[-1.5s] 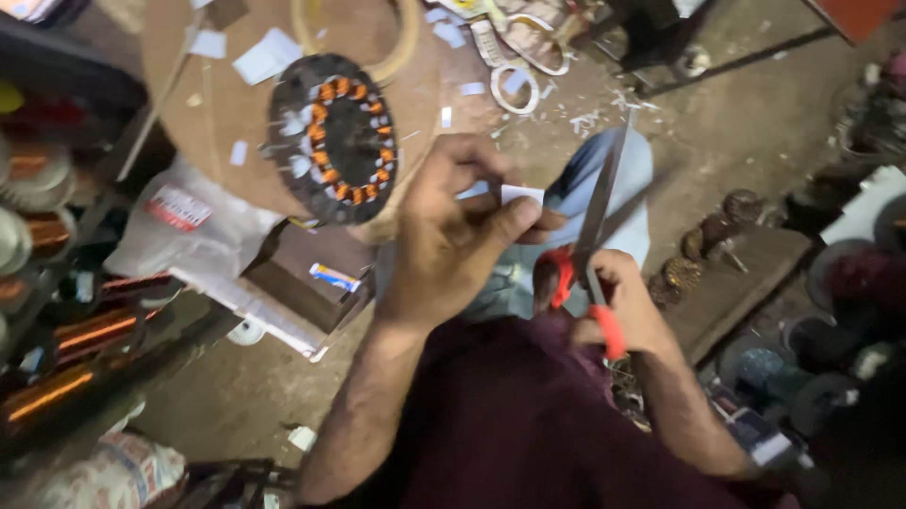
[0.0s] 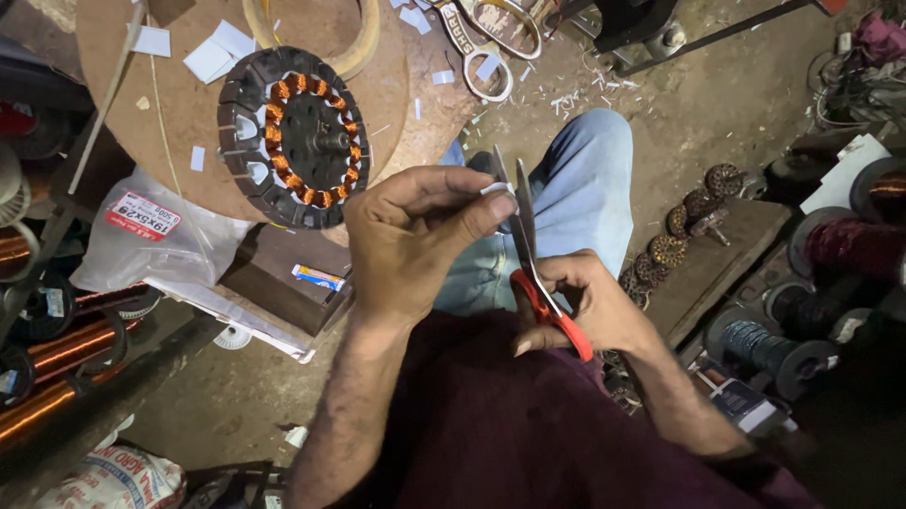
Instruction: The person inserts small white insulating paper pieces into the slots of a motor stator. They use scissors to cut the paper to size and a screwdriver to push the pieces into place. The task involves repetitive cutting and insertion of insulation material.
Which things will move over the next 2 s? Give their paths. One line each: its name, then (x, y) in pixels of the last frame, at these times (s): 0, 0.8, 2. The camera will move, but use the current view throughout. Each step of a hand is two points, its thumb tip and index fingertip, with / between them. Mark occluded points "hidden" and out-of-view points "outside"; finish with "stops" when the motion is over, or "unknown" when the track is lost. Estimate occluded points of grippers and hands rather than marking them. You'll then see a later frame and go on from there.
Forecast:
red-handled scissors: (532, 273) (325, 325) (325, 325)
small white insulating paper piece: (498, 191) (451, 249) (386, 335)
left hand: (493, 205)/(484, 182) (417, 261)/(414, 249) (362, 353)/(355, 343)
right hand: (521, 348)/(537, 314) (483, 257)/(484, 228) (418, 338)/(409, 328)

